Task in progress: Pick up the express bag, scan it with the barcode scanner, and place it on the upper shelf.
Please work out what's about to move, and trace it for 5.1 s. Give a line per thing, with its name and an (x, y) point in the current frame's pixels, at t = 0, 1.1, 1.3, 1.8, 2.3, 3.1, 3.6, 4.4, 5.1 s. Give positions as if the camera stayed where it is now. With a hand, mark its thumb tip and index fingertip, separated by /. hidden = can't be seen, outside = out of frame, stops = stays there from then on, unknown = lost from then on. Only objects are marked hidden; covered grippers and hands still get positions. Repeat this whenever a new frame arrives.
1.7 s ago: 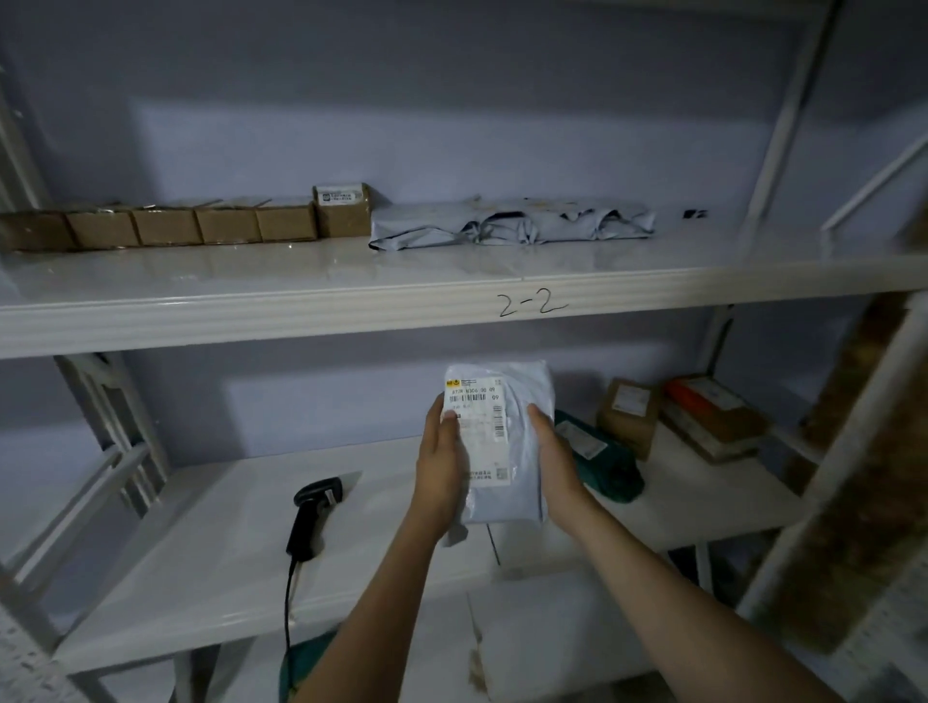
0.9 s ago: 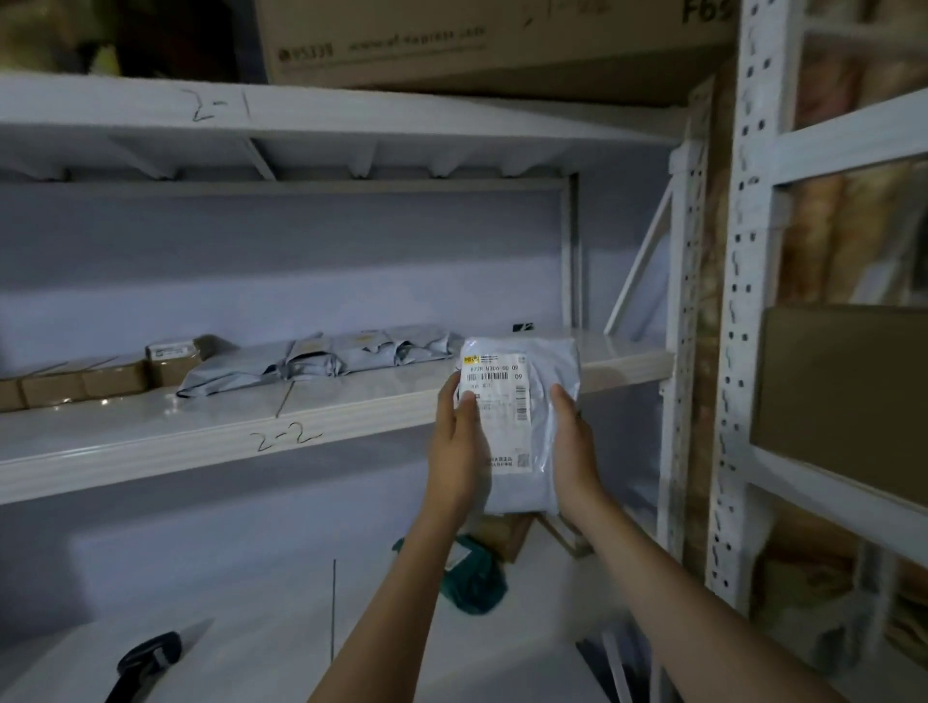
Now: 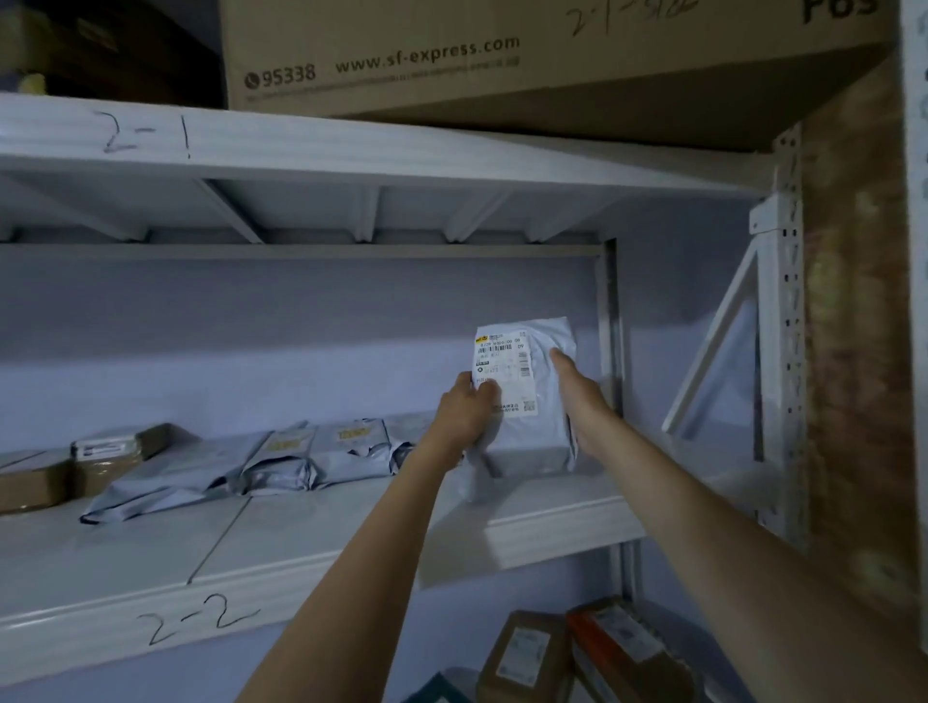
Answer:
light grey express bag: (522, 399) (495, 433) (489, 428) (484, 422) (483, 418) (490, 419) stops
green express bag: (438, 691) (438, 691) (438, 691) (438, 691) (438, 691) (438, 691) (438, 691) (438, 691) outside
left hand: (493, 381)/(489, 383) (498, 432)/(457, 423) (490, 430)/(452, 418) (482, 424)/(449, 415) (470, 407)/(442, 396) (453, 499)/(472, 494) outside outside outside
right hand: (547, 347)/(533, 382) (511, 434)/(507, 424) (501, 431)/(499, 419) (486, 426)/(498, 415) (495, 421)/(514, 388) (516, 503)/(505, 483) (508, 688)/(499, 679) outside outside

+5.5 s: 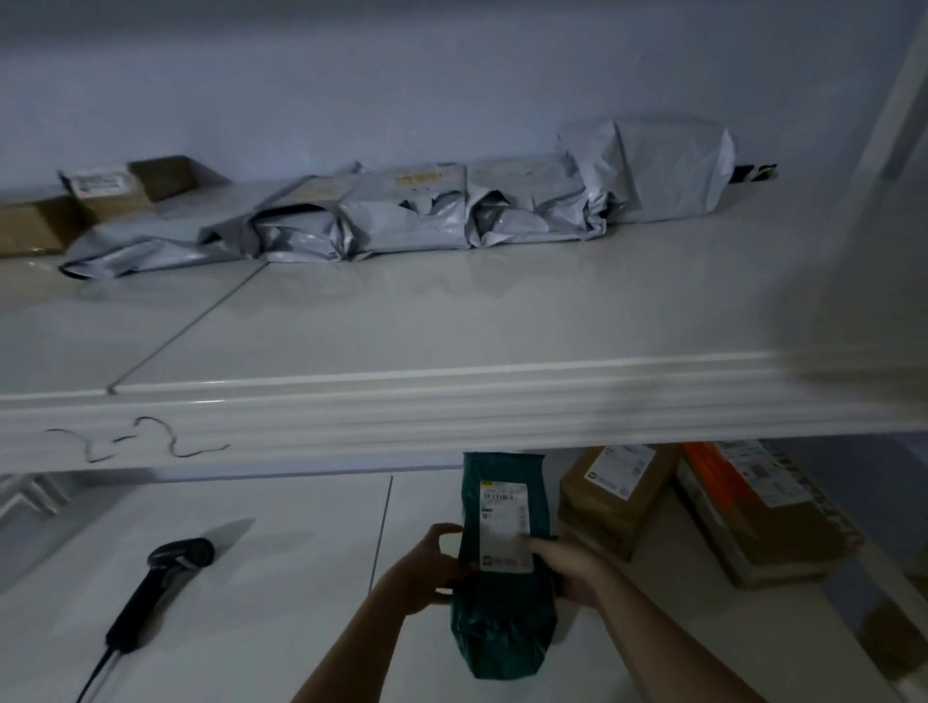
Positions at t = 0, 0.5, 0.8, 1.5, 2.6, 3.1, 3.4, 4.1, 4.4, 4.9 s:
green express bag: (505, 562) (342, 574) (232, 594) (173, 542) (236, 561) (251, 567) (238, 556) (220, 533) (227, 528) (231, 528)
black barcode scanner: (157, 587) (157, 587) (157, 587) (157, 587) (140, 590) (125, 578) (82, 549) (39, 524) stops
left hand: (477, 576)/(464, 534) (291, 584)/(295, 557) (155, 619)/(168, 579) (105, 531)/(119, 503) (131, 592)/(134, 587) (120, 594)/(139, 579) (92, 559)/(106, 552) (67, 525)/(84, 519) (73, 522)/(93, 516) (78, 518)/(93, 510)
right hand: (511, 544)/(513, 547) (326, 584)/(335, 559) (195, 628)/(216, 580) (138, 525)/(151, 505) (208, 516)/(235, 510) (227, 523)/(251, 524) (206, 526)/(232, 521) (179, 512)/(213, 493) (187, 508)/(220, 491) (194, 506)/(226, 489)

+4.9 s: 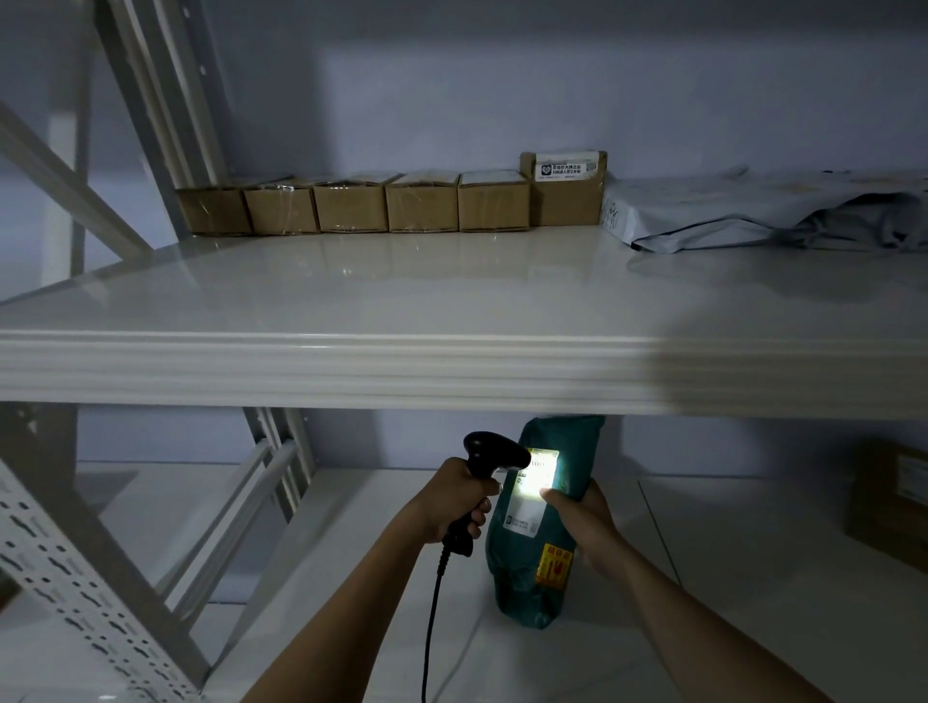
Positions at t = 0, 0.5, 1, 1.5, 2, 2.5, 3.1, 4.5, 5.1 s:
green express bag: (542, 517) (545, 524) (551, 525) (559, 532) (570, 550) (574, 545) (626, 563) outside outside
black barcode scanner: (478, 486) (475, 486) (477, 486) (460, 541) (465, 567) (480, 567) (480, 567) hidden hidden
left hand: (493, 491)/(500, 484) (492, 488)/(496, 480) (494, 488)/(494, 483) (473, 551)/(467, 551) (470, 570)/(447, 569) (479, 526)/(481, 502) (613, 586)/(601, 536) unknown
right hand: (541, 491)/(554, 477) (543, 496)/(556, 481) (552, 498)/(562, 481) (562, 500)/(571, 485) (574, 517)/(581, 501) (586, 528)/(576, 502) (679, 595)/(642, 552) unknown

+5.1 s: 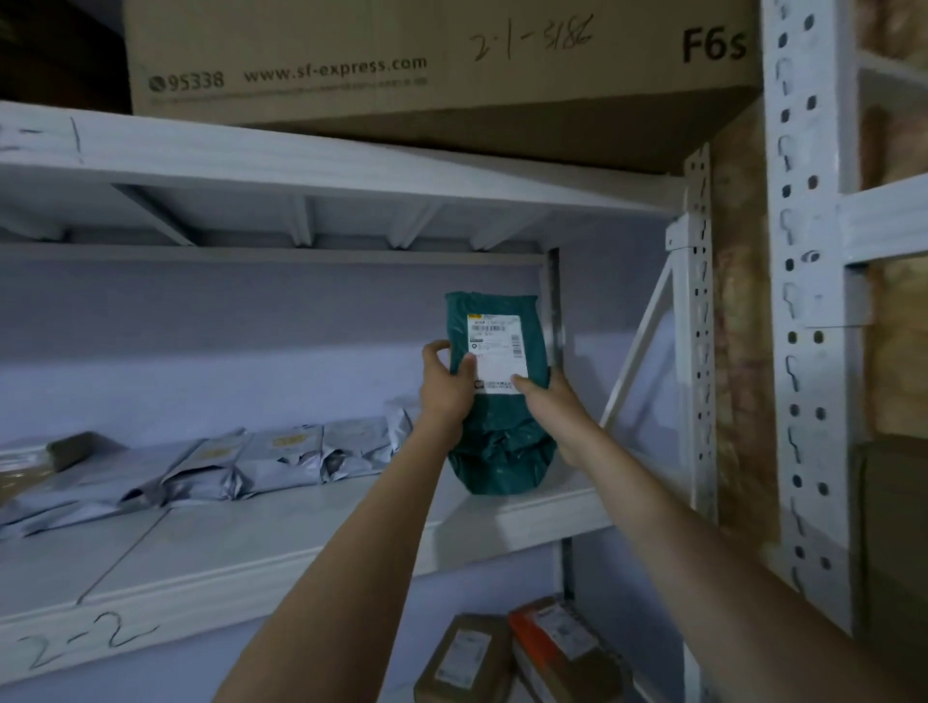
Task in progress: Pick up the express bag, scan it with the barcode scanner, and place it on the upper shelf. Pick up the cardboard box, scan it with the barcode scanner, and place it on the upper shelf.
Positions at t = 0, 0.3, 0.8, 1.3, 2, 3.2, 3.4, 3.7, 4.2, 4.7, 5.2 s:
green express bag: (499, 391) (523, 377) (515, 441) (496, 438) stops
cardboard box with orange patch: (566, 652) (566, 652) (566, 652) (566, 652) (566, 652) (566, 652) (566, 652) (566, 652) (569, 669) (570, 693) outside
left hand: (471, 356)/(454, 347) (488, 364)/(487, 357) (498, 425)/(493, 414) (472, 432)/(461, 404) (485, 402)/(484, 394) (544, 658)/(560, 669) (518, 651)/(529, 660) (517, 639)/(521, 653) (538, 635)/(541, 645) (547, 652)/(544, 659) (537, 642)/(531, 659)
right hand: (514, 372)/(521, 363) (537, 358)/(541, 355) (514, 409)/(530, 414) (491, 413)/(505, 417) (510, 394)/(522, 409) (621, 637)/(620, 642) (603, 631)/(598, 643) (600, 624)/(602, 628) (604, 622)/(605, 621) (592, 659)/(594, 674) (580, 656)/(582, 682)

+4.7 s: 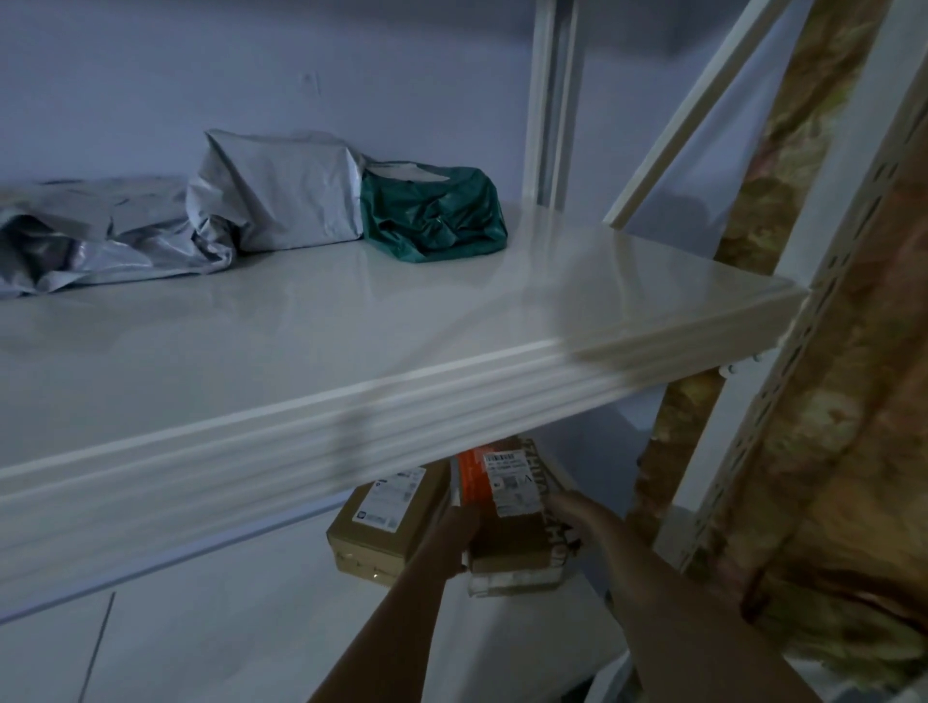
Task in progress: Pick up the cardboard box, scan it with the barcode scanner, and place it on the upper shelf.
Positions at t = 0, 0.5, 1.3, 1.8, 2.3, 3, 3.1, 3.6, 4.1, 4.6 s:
cardboard box with orange patch: (510, 512) (506, 539) (453, 594) outside outside outside outside outside outside outside
left hand: (492, 505)/(487, 509) (480, 503)/(472, 514) (405, 625)/(390, 599) outside outside outside outside outside outside outside
right hand: (544, 502)/(543, 513) (532, 507)/(531, 534) (483, 584)/(468, 586) outside/(327, 693) outside outside outside outside outside outside

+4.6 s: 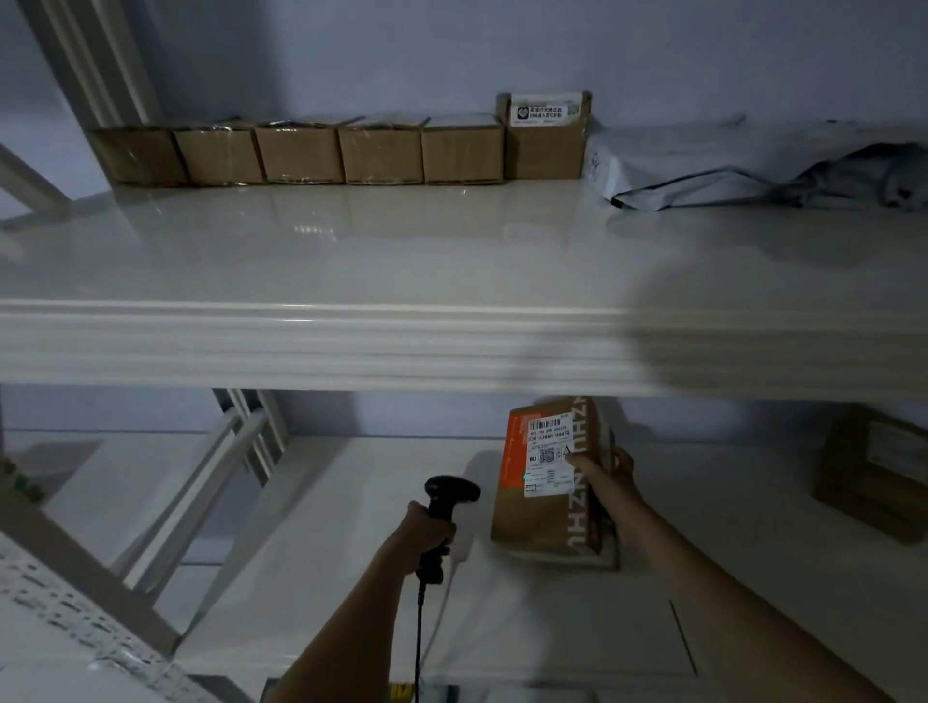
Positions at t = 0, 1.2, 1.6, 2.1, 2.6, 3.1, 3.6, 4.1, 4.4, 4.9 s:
black barcode scanner: (441, 523) (463, 457) (474, 459) (474, 458) (472, 457) (460, 506) (458, 536) stops
cardboard box with orange patch: (554, 481) (541, 477) (543, 479) (544, 481) (546, 483) (566, 481) (596, 481) (627, 484) (688, 499) outside
left hand: (448, 539)/(435, 526) (480, 449)/(481, 459) (494, 449)/(496, 462) (497, 446)/(498, 461) (490, 448)/(492, 458) (471, 512)/(461, 516) (448, 539)/(435, 539) (542, 449)/(538, 442) (632, 451)/(651, 462) outside
right hand: (568, 463)/(605, 451) (537, 462)/(590, 435) (536, 467)/(588, 437) (540, 471)/(586, 445) (544, 470)/(590, 444) (570, 462)/(596, 447) (612, 457)/(612, 454) (656, 457)/(638, 456) (725, 478)/(699, 464) outside

